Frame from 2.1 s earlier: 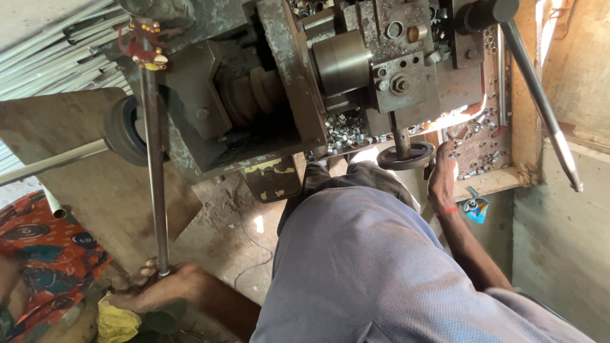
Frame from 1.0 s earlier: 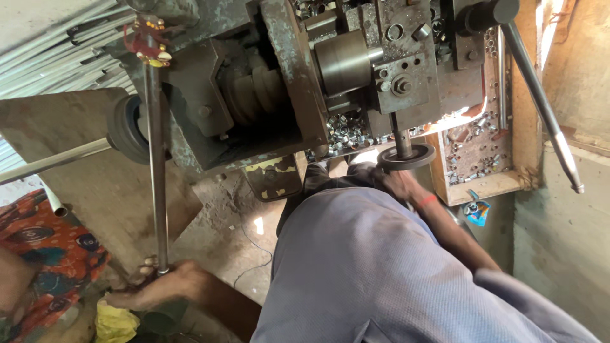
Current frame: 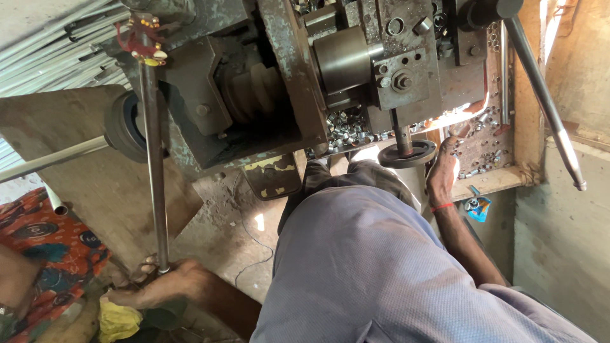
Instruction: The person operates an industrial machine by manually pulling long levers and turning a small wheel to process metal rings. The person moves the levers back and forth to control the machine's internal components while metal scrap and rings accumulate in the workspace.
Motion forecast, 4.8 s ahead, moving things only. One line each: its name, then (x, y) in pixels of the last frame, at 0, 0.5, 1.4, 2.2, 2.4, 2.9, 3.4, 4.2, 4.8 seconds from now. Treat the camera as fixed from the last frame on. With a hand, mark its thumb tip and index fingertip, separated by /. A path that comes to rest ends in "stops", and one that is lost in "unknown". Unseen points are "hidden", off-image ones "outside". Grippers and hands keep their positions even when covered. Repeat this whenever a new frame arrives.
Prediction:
left hand: (107, 295)/(116, 271) (101, 299)/(118, 275) (103, 299)/(117, 277) (99, 298)/(121, 274) (98, 295)/(125, 276) (101, 297)/(121, 271) (105, 295)/(130, 276) (100, 298)/(123, 276) (99, 299)/(117, 270)
right hand: (453, 132)/(427, 162) (387, 153)/(398, 179) (380, 163)/(377, 157) (453, 130)/(426, 150) (453, 127)/(430, 156) (389, 153)/(388, 170) (388, 172)/(380, 173) (386, 157)/(388, 161) (450, 130)/(423, 161)

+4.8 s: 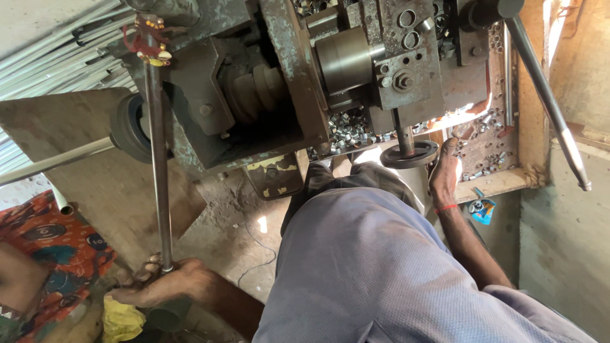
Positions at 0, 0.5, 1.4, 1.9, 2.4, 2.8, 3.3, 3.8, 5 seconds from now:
left hand: (103, 298)/(120, 270) (103, 300)/(124, 272) (106, 299)/(124, 275) (107, 297)/(124, 273) (106, 297)/(127, 271) (107, 296)/(127, 270) (106, 296)/(127, 265) (122, 293)/(143, 270) (112, 299)/(130, 270)
right hand: (453, 131)/(426, 162) (384, 159)/(386, 166) (386, 165)/(380, 163) (395, 153)/(393, 166) (458, 131)/(435, 161) (456, 127)/(430, 156) (380, 153)/(383, 157) (388, 150)/(389, 147) (457, 132)/(427, 158)

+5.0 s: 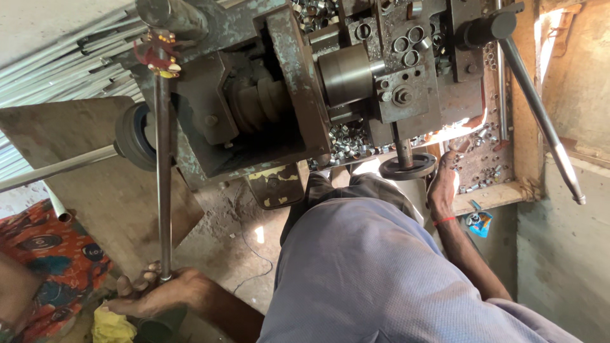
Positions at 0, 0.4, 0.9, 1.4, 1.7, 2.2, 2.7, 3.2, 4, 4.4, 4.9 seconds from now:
left hand: (107, 308)/(126, 279) (106, 309)/(127, 278) (99, 307)/(119, 276) (113, 308)/(128, 282) (95, 312)/(118, 280) (100, 313)/(121, 282) (100, 311)/(121, 282) (96, 309)/(117, 278) (98, 309)/(120, 282) (101, 308)/(122, 282) (103, 308)/(125, 281)
right hand: (453, 145)/(425, 169) (459, 144)/(431, 169) (409, 165)/(403, 174) (389, 174)/(387, 171) (406, 169)/(395, 163) (446, 150)/(423, 171) (457, 141)/(436, 172) (400, 160)/(393, 158) (397, 176)/(390, 174) (397, 169)/(391, 181) (455, 146)/(434, 174)

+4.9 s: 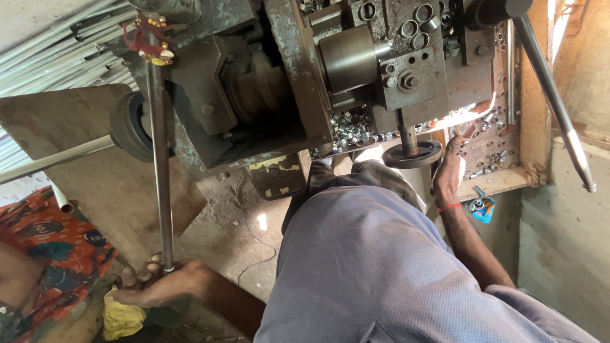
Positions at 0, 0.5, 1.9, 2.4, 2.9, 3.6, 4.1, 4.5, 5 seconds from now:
left hand: (110, 297)/(131, 271) (113, 296)/(133, 269) (111, 296)/(133, 270) (112, 297)/(135, 270) (112, 296)/(133, 268) (123, 296)/(144, 270) (111, 295)/(132, 270) stops
right hand: (461, 132)/(438, 161) (392, 159)/(393, 175) (396, 159)/(392, 165) (464, 134)/(443, 128) (417, 145)/(412, 170) (395, 151)/(393, 152) (409, 157)/(406, 156) (449, 138)/(423, 157) (463, 124)/(438, 154)

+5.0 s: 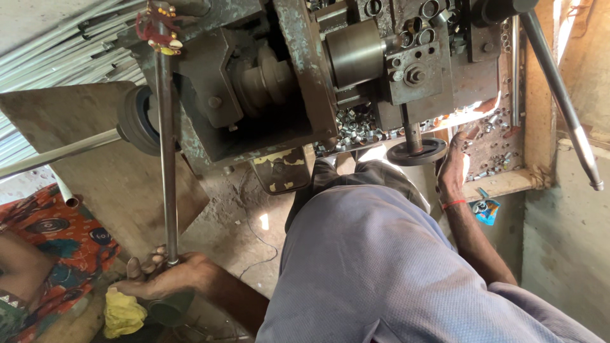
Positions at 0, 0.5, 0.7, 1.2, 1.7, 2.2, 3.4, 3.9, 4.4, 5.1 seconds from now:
right hand: (467, 124)/(442, 153) (399, 148)/(394, 150) (421, 160)/(409, 167) (394, 163)/(390, 162) (399, 160)/(396, 165) (462, 130)/(439, 159) (401, 153)/(399, 147) (410, 153)/(402, 150) (462, 131)/(438, 162) (405, 149)/(405, 177)

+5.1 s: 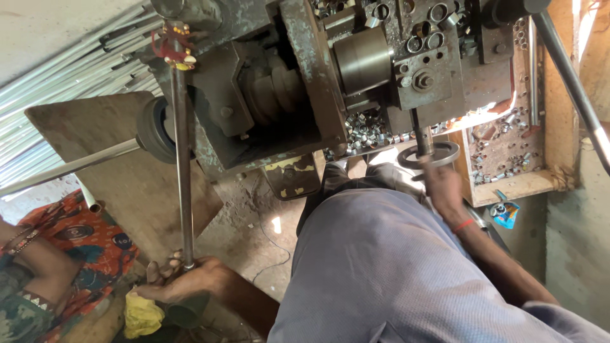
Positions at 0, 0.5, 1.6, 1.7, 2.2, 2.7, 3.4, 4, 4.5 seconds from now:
right hand: (417, 152)/(418, 180) (411, 169)/(405, 176) (474, 134)/(447, 159) (481, 129)/(446, 150) (458, 138)/(440, 163) (434, 167)/(420, 172) (432, 163)/(419, 168) (481, 134)/(451, 155) (484, 134)/(450, 162)

